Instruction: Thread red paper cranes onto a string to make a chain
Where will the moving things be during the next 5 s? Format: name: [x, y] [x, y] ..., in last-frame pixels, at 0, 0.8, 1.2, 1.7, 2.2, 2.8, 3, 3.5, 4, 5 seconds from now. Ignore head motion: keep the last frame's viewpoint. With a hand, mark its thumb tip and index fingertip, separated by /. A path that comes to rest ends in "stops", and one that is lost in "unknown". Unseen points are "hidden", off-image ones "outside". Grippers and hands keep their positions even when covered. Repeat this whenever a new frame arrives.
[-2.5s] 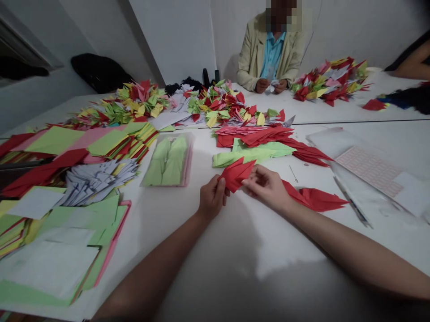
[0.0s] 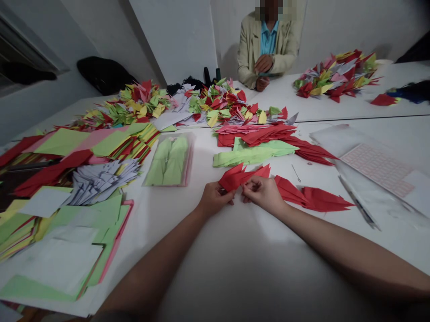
red paper crane: [234, 179] [240, 180] [236, 176] [240, 186] [241, 185] [243, 183] [244, 184] [243, 188] [242, 194] [243, 196]
left hand: [237, 193]/[234, 195] [233, 189]/[233, 190] [231, 187]/[232, 185] [231, 192]/[236, 188] [233, 192]/[236, 192] [230, 186]/[231, 179] [235, 187]/[233, 188] stops
right hand: [240, 187]/[247, 193] [241, 191]/[236, 186] [251, 181]/[246, 178] [241, 188]/[241, 188] [242, 189]/[239, 187] [241, 186]/[243, 190] [242, 185]/[248, 193] [247, 179]/[246, 182] [241, 185]/[246, 190] [241, 185]/[242, 190]

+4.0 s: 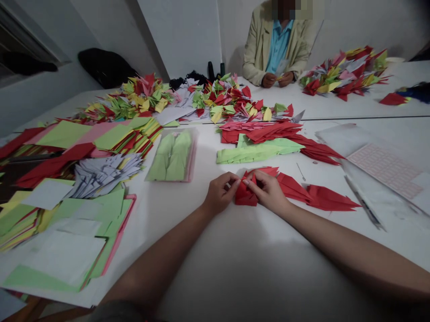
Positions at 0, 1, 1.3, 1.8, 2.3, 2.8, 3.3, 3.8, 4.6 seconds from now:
right hand: [245, 181]/[250, 187] [246, 182]/[246, 187] [245, 183]/[247, 187] [246, 180]/[246, 184] [244, 182]/[246, 186] [245, 182]/[247, 187] [247, 183]/[248, 189] [245, 182]/[246, 183] [255, 172]/[255, 173]

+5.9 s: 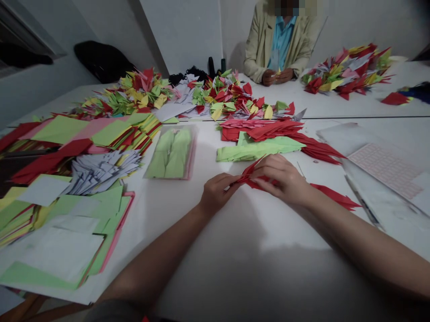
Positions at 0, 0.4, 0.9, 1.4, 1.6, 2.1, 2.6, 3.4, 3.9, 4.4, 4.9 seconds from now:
red paper crane: [250, 176] [247, 185] [254, 182] [250, 184] [250, 184] [250, 184] [252, 182] [254, 183] [257, 178] [254, 181] [251, 185]
left hand: [241, 185]/[243, 178] [245, 191]/[245, 189] [243, 192]/[247, 187] [243, 190]/[246, 186] [243, 191]/[248, 186] [244, 192]/[247, 190] [244, 193]/[245, 193] [244, 194]/[248, 190] [238, 186]/[241, 185] [243, 187]/[244, 185] [244, 189]/[244, 189]
right hand: [255, 182]/[252, 180] [252, 190]/[247, 187] [262, 182]/[258, 181] [255, 189]/[248, 184] [254, 188]/[249, 185] [255, 189]/[249, 187] [259, 185]/[254, 184] [260, 187]/[257, 186] [262, 192]/[253, 170] [259, 183]/[253, 178] [255, 188]/[254, 188]

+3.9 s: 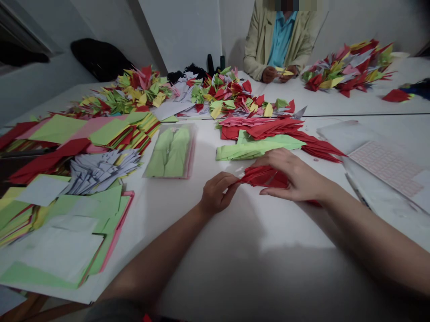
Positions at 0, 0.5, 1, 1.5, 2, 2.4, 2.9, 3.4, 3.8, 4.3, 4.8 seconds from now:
red paper crane: [257, 177] [254, 180] [251, 184] [248, 178] [244, 172] [245, 167] [248, 176] [248, 178] [248, 180] [251, 183] [253, 179]
left hand: [237, 185]/[240, 184] [243, 186]/[244, 184] [243, 188]/[244, 188] [244, 184]/[240, 184] [231, 171]/[235, 180] [233, 179]/[232, 166] [240, 182]/[243, 180] [242, 185]/[245, 181] [244, 188]/[244, 184] [244, 192]/[249, 188] [243, 188]/[245, 185]
right hand: [262, 191]/[253, 169] [259, 182]/[252, 177] [254, 187]/[254, 187] [261, 174]/[261, 175] [264, 172]/[255, 165] [267, 165]/[262, 163] [258, 178]/[252, 176] [258, 182]/[252, 179] [256, 184]/[251, 182] [259, 187]/[254, 185] [265, 183]/[260, 182]

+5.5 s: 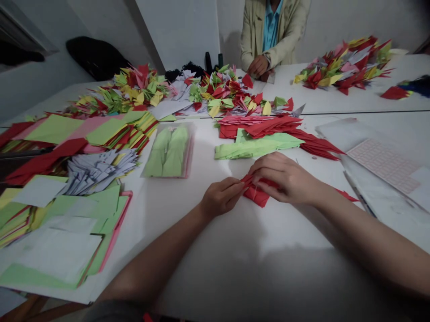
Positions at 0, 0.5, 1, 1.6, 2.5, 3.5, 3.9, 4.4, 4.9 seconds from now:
red paper crane: [250, 181] [252, 185] [252, 179] [251, 178] [242, 178] [245, 189] [246, 181] [241, 172] [241, 171]
left hand: [243, 191]/[247, 187] [242, 192]/[248, 187] [239, 188]/[245, 186] [241, 184]/[242, 184] [233, 182]/[237, 179] [239, 186]/[241, 190] [237, 182]/[240, 178] [231, 176]/[232, 175] [233, 177]/[234, 176]
right hand: [259, 185]/[254, 183] [254, 189]/[250, 187] [264, 180]/[258, 179] [266, 178]/[262, 176] [264, 179]/[261, 174] [252, 191]/[241, 192] [254, 185]/[245, 181] [262, 177]/[259, 170] [262, 176]/[258, 174]

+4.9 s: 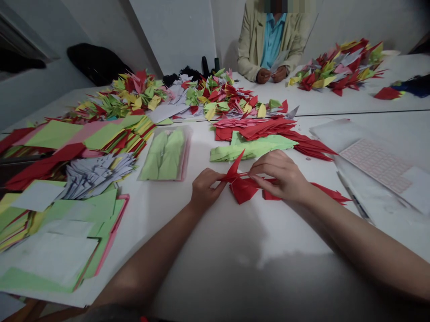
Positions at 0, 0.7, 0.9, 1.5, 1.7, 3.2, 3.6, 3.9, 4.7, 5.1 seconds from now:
red paper crane: [234, 174] [238, 178] [238, 178] [241, 182] [242, 182] [242, 178] [243, 179] stops
left hand: [227, 180]/[228, 179] [230, 183]/[231, 183] [230, 183]/[231, 182] [231, 185]/[236, 183] [234, 188]/[239, 185] [235, 187]/[236, 184] [234, 186]/[236, 183] [234, 188]/[237, 186] stops
right hand: [254, 179]/[250, 177] [263, 176]/[260, 177] [268, 174]/[265, 173] [254, 183]/[250, 184] [250, 186]/[249, 187] [251, 184]/[248, 182] [251, 183]/[248, 182] [249, 186]/[245, 184] [253, 183]/[250, 182] [252, 185]/[249, 182]

